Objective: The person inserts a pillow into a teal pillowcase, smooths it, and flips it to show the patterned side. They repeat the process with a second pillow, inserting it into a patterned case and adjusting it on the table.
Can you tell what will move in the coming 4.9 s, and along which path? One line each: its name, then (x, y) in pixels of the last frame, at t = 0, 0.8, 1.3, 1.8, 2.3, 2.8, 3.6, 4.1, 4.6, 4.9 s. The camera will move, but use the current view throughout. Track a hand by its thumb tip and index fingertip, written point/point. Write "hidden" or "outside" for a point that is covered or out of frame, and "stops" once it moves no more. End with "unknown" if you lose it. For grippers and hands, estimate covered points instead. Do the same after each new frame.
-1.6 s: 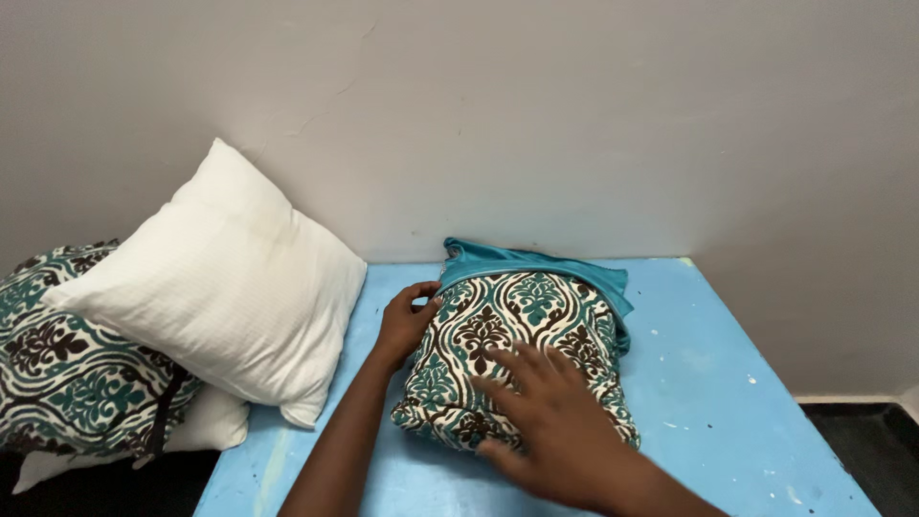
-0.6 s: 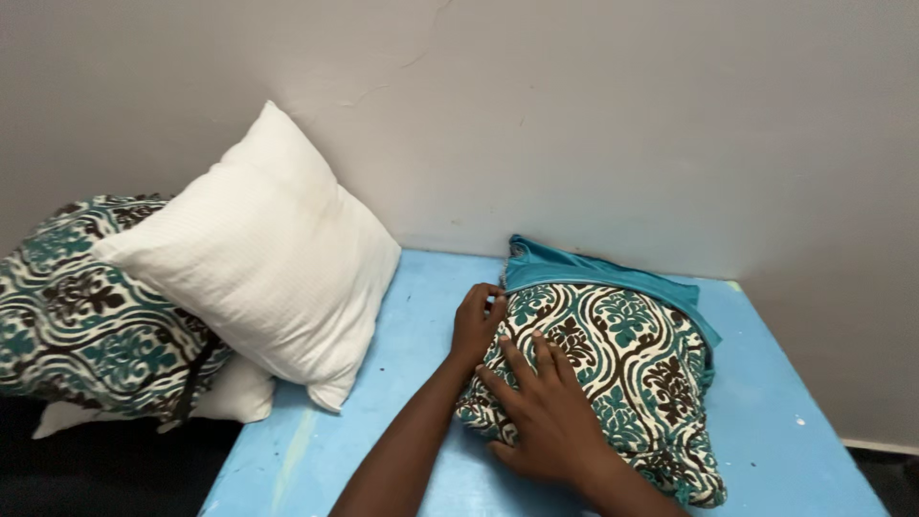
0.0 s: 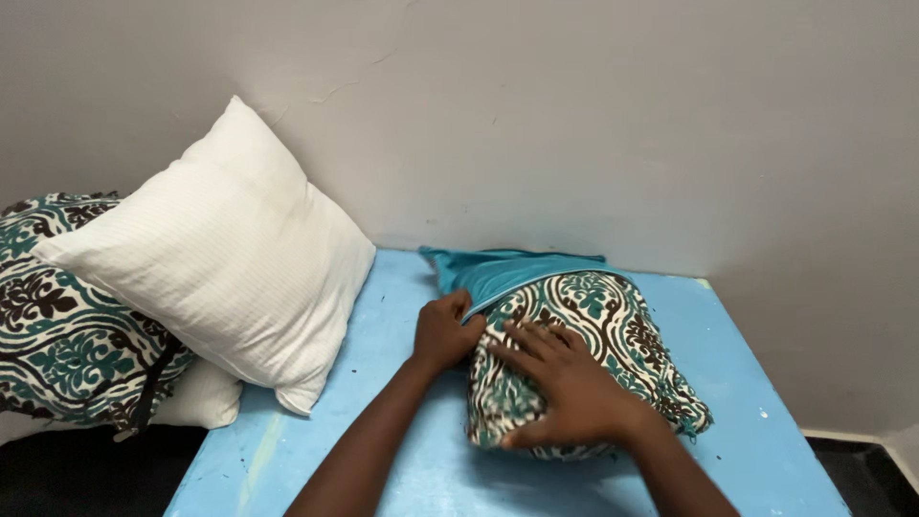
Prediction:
green and brown patterned pillow: (574, 356) (597, 381) (590, 387) (589, 376) (596, 335) (564, 334) (567, 365) (644, 369) (644, 366) (636, 377)
teal pillowcase with floral front: (517, 271) (526, 276) (570, 284) (547, 288) (569, 251) (486, 199) (482, 289) (545, 305) (541, 312) (550, 304)
left hand: (479, 317)/(469, 314) (621, 307)/(619, 302) (598, 356)/(607, 340) (459, 363)/(454, 318) (479, 327)/(442, 295) (509, 288)/(492, 253) (521, 325)/(535, 315) (590, 436)/(603, 373) (462, 373)/(457, 352) (463, 333)/(461, 312)
right hand: (510, 438)/(492, 342) (538, 374)/(560, 342) (554, 358)/(557, 332) (579, 507)/(519, 398) (551, 368)/(559, 339) (665, 345)/(670, 330) (492, 423)/(501, 370) (501, 384)/(516, 340) (520, 423)/(516, 367) (523, 409)/(519, 361)

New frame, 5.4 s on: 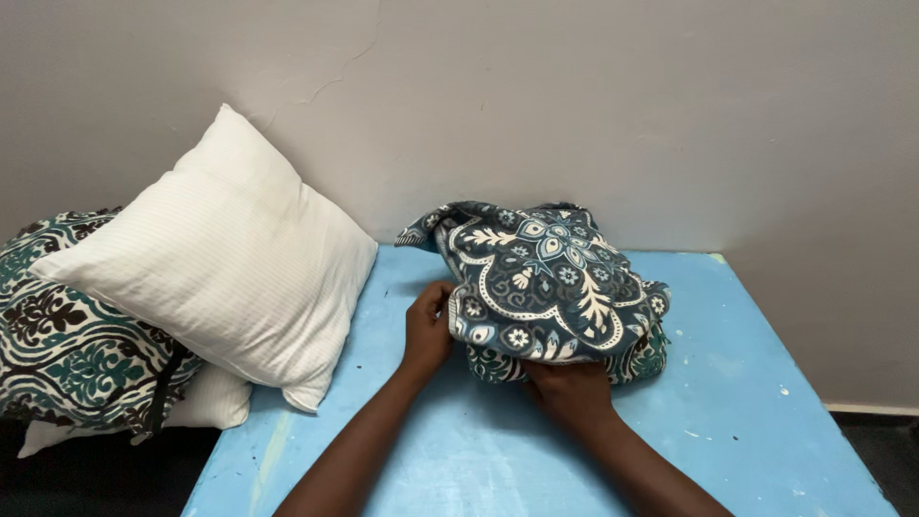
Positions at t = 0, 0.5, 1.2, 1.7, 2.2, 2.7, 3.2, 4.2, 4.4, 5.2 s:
green and brown patterned pillow: (610, 365) (643, 347) (546, 385) (621, 379) (546, 367) (538, 364) (535, 361) (530, 356) (524, 361) (605, 375)
teal pillowcase with floral front: (543, 284) (527, 302) (518, 308) (513, 314) (483, 293) (482, 285) (480, 290) (517, 275) (518, 279) (544, 300)
left hand: (461, 300)/(464, 296) (466, 391)/(479, 382) (560, 462)/(553, 443) (573, 429)/(599, 384) (523, 378)/(528, 343) (530, 344)/(520, 308) (529, 341)/(524, 306) (447, 355)/(454, 291) (449, 340)/(440, 277) (492, 383)/(498, 361)
right hand: (525, 377)/(516, 340) (525, 362)/(531, 327) (580, 376)/(581, 360) (631, 327)/(620, 312) (611, 319)/(582, 323) (597, 335)/(571, 333) (557, 337)/(562, 338) (640, 332)/(649, 337) (644, 332)/(676, 302) (513, 398)/(504, 374)

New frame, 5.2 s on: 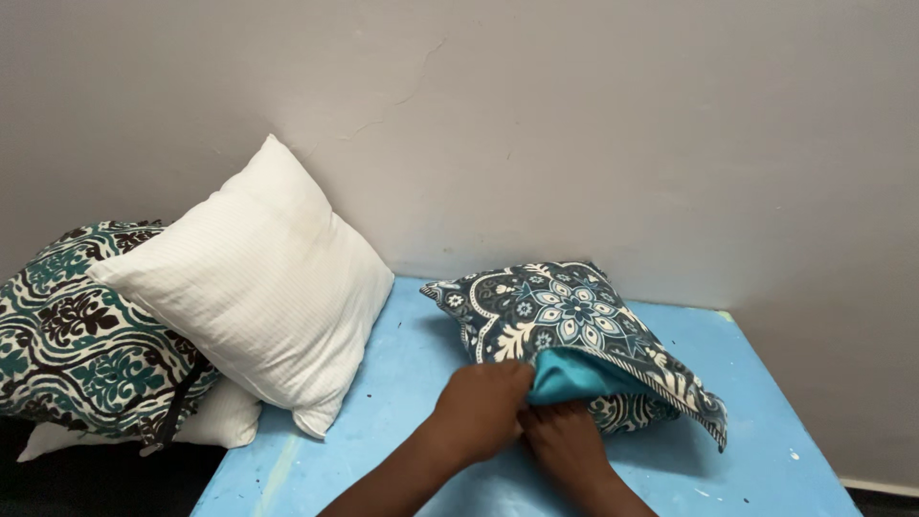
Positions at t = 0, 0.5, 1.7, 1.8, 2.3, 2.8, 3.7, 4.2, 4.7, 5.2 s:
green and brown patterned pillow: (620, 412) hidden (546, 381) (553, 385) (590, 423) (534, 366) (537, 365) (528, 351) (542, 307) (523, 322)
teal pillowcase with floral front: (567, 333) (576, 346) (522, 307) (528, 311) (520, 345) (531, 315) (533, 320) (525, 382) (538, 351) (541, 345)
left hand: (512, 411)/(518, 390) (502, 418)/(518, 395) (512, 344)/(514, 328) (515, 345)/(519, 326) (537, 424)/(539, 412) (463, 345)/(457, 317) (520, 453)/(531, 423) (455, 388)/(437, 366) (461, 318)/(443, 323) (456, 347)/(449, 335)
right hand: (527, 429)/(519, 404) (540, 405)/(545, 377) (577, 409)/(567, 399) (562, 409)/(548, 402) (527, 443)/(541, 407) (536, 414)/(536, 401) (535, 451)/(535, 407) (613, 377)/(623, 411) (633, 362)/(643, 361) (638, 363)/(641, 358)

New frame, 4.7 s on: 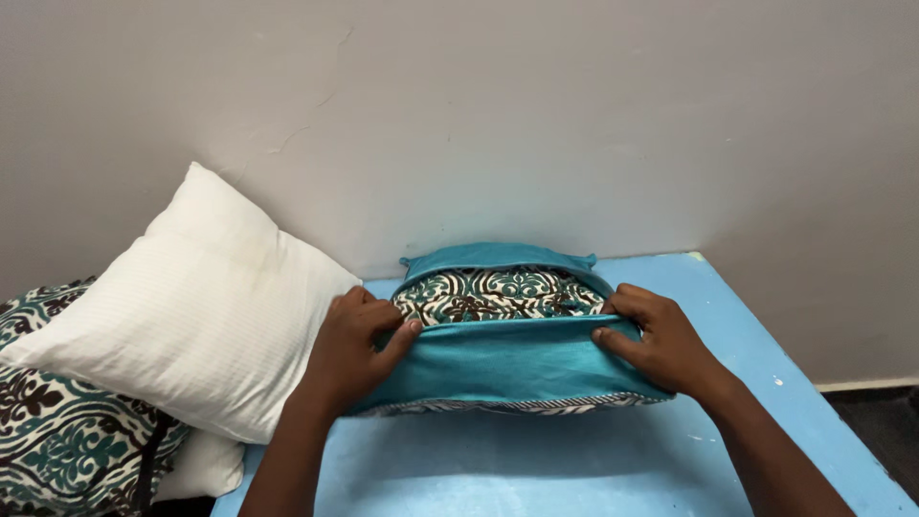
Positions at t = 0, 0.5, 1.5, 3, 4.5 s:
green and brown patterned pillow: (500, 296) (486, 313) hidden (666, 364) (666, 364)
teal pillowcase with floral front: (503, 342) (507, 333) (542, 349) (641, 347) (630, 342)
left hand: (415, 324)/(401, 332) (418, 354)/(413, 342) (449, 356)/(445, 349) (545, 415)/(550, 411) (553, 421)/(552, 405)
right hand: (600, 335)/(611, 331) (608, 333)/(611, 327) (613, 408)/(625, 372) (563, 433)/(541, 400) (555, 416)/(540, 390)

